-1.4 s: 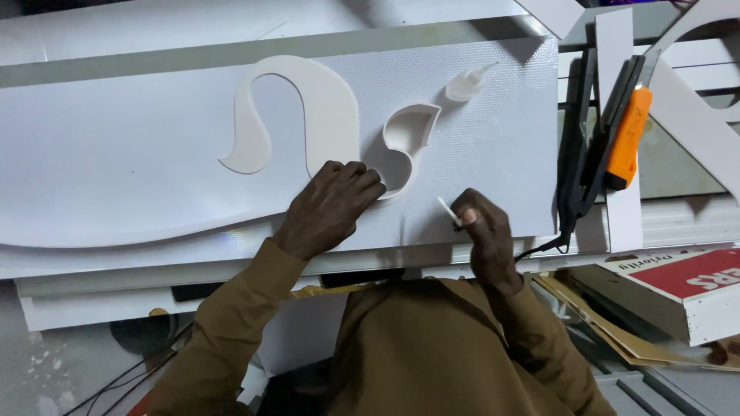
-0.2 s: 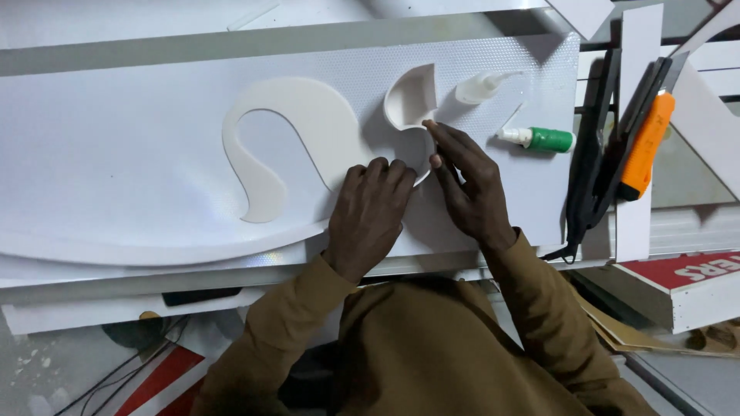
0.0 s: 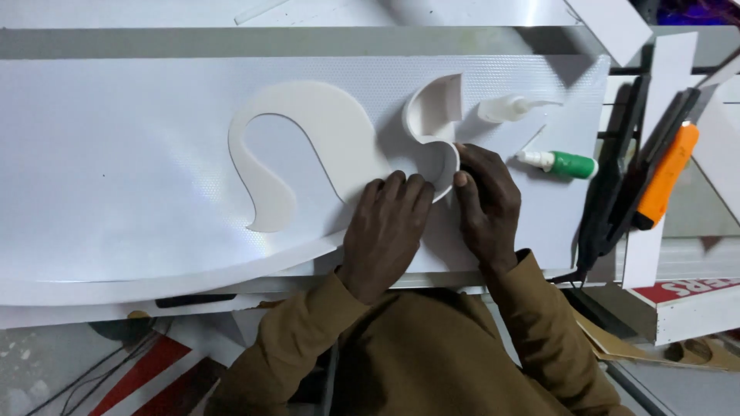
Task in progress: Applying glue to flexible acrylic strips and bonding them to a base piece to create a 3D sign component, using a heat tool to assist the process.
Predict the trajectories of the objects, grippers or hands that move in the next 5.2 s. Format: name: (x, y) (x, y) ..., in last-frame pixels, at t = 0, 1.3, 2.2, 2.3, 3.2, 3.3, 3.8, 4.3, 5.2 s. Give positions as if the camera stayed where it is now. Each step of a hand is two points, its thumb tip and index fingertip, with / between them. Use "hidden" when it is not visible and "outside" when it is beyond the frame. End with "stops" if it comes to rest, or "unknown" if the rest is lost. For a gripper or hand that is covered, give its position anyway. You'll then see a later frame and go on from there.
white curved acrylic letter piece: (364, 162) (366, 159) (360, 145) (359, 152) (354, 155) (352, 153) (351, 154) (350, 153) (349, 164)
long flexible white acrylic strip: (225, 275) (243, 244) (247, 181) (244, 186) (237, 185) (235, 183) (240, 174) (243, 156) (192, 179)
left hand: (415, 216)/(424, 194) (392, 218)/(404, 195) (387, 177)/(380, 188) (392, 184)/(379, 202) (384, 174)/(383, 192) (383, 172)/(384, 190) (388, 170)/(385, 184) (393, 168)/(387, 184) (397, 186)/(390, 190)
right hand: (460, 171)/(457, 147) (452, 170)/(456, 142) (452, 171)/(456, 142) (451, 168)/(450, 140) (448, 159)/(440, 133) (447, 159)/(439, 133) (445, 160)/(439, 134) (447, 160)/(440, 133) (444, 164)/(439, 143)

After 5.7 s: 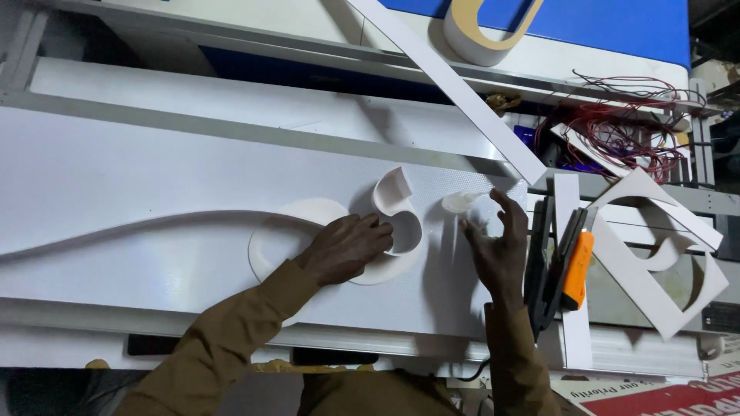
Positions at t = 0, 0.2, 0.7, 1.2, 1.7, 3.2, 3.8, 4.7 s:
long flexible white acrylic strip: (214, 214) (210, 213) (228, 213) (242, 212) (247, 213) (233, 216) (224, 215) (209, 218)
translucent glue bottle with long nozzle: (461, 202) (460, 201) (443, 311) (422, 299) (422, 299) (452, 218) (445, 203) (445, 203)
small green spray bottle: (506, 250) (506, 250) (506, 250) (506, 250) (506, 250) (506, 250) (493, 246) (442, 306)
right hand: (463, 224)/(495, 192) (449, 208)/(458, 196) (434, 312)/(439, 301) (426, 302)/(417, 294) (422, 300)/(421, 296) (446, 226)/(459, 207) (478, 255)/(488, 233) (446, 301)/(428, 311)

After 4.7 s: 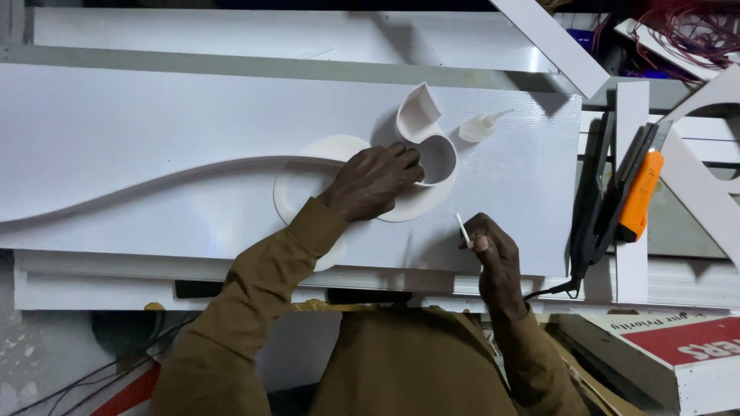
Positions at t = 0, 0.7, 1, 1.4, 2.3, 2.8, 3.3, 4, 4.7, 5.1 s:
white curved acrylic letter piece: (376, 173) (375, 173) (376, 173) (379, 175) (410, 173) (419, 169) stops
long flexible white acrylic strip: (225, 162) (238, 160) (241, 159) (242, 161) (273, 202) (291, 175) (297, 155) (293, 156) (288, 165) (284, 163)
small green spray bottle: (476, 240) (511, 213) (528, 180) (537, 183) stops
left hand: (398, 180)/(412, 181) (392, 178)/(410, 181) (393, 181)/(410, 181) (398, 185)/(410, 180) (424, 185)/(421, 191) (380, 182)/(387, 179) (384, 162)/(387, 170) (384, 160)/(388, 172) (385, 171)/(390, 173) (381, 168)/(386, 178)
right hand: (482, 234)/(461, 247) (521, 204)/(498, 210) (542, 186)/(555, 165) (454, 197)/(464, 160) (451, 166)/(460, 143) (455, 170)/(464, 150) stops

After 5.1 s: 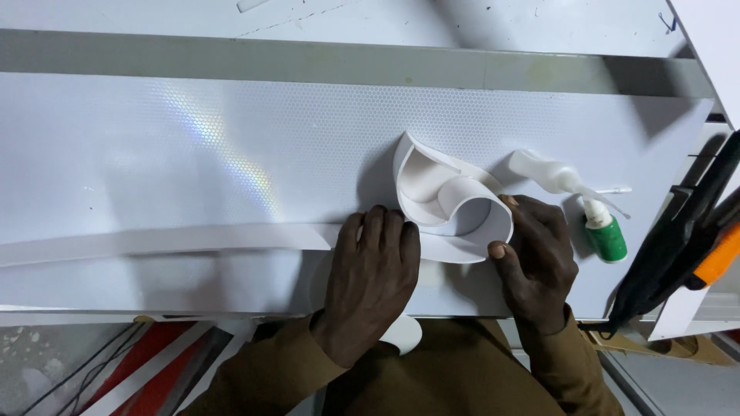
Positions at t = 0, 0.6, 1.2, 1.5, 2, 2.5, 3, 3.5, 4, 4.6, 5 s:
white curved acrylic letter piece: (444, 233) (444, 234) (441, 238) (434, 242) (432, 233) (431, 239) (434, 237) (437, 250) stops
long flexible white acrylic strip: (254, 236) (254, 232) (243, 230) (226, 233) (206, 227) (180, 235) (169, 238) (170, 245) (169, 242) (170, 240) (177, 244)
translucent glue bottle with long nozzle: (547, 172) (547, 172) (547, 172) (547, 172) (547, 172) (547, 172) (569, 200) (537, 310) (475, 312) (459, 300) (451, 293)
left hand: (395, 233)/(401, 241) (398, 233)/(403, 243) (407, 241)/(410, 235) (403, 240)/(406, 236) (397, 237)/(406, 233) (394, 233)/(410, 228) (399, 230)/(412, 227) (396, 232)/(418, 221) (399, 229)/(420, 222) (410, 230)/(422, 217) (405, 227)/(421, 219)
right hand: (497, 243)/(511, 202) (498, 242)/(513, 202) (497, 247)/(539, 195) (489, 258)/(482, 231) (483, 246)/(463, 219) (540, 245)/(545, 227) (544, 212)/(571, 169) (524, 317)/(550, 313) (485, 313)/(482, 321) (465, 305)/(460, 312) (462, 300)/(453, 307)

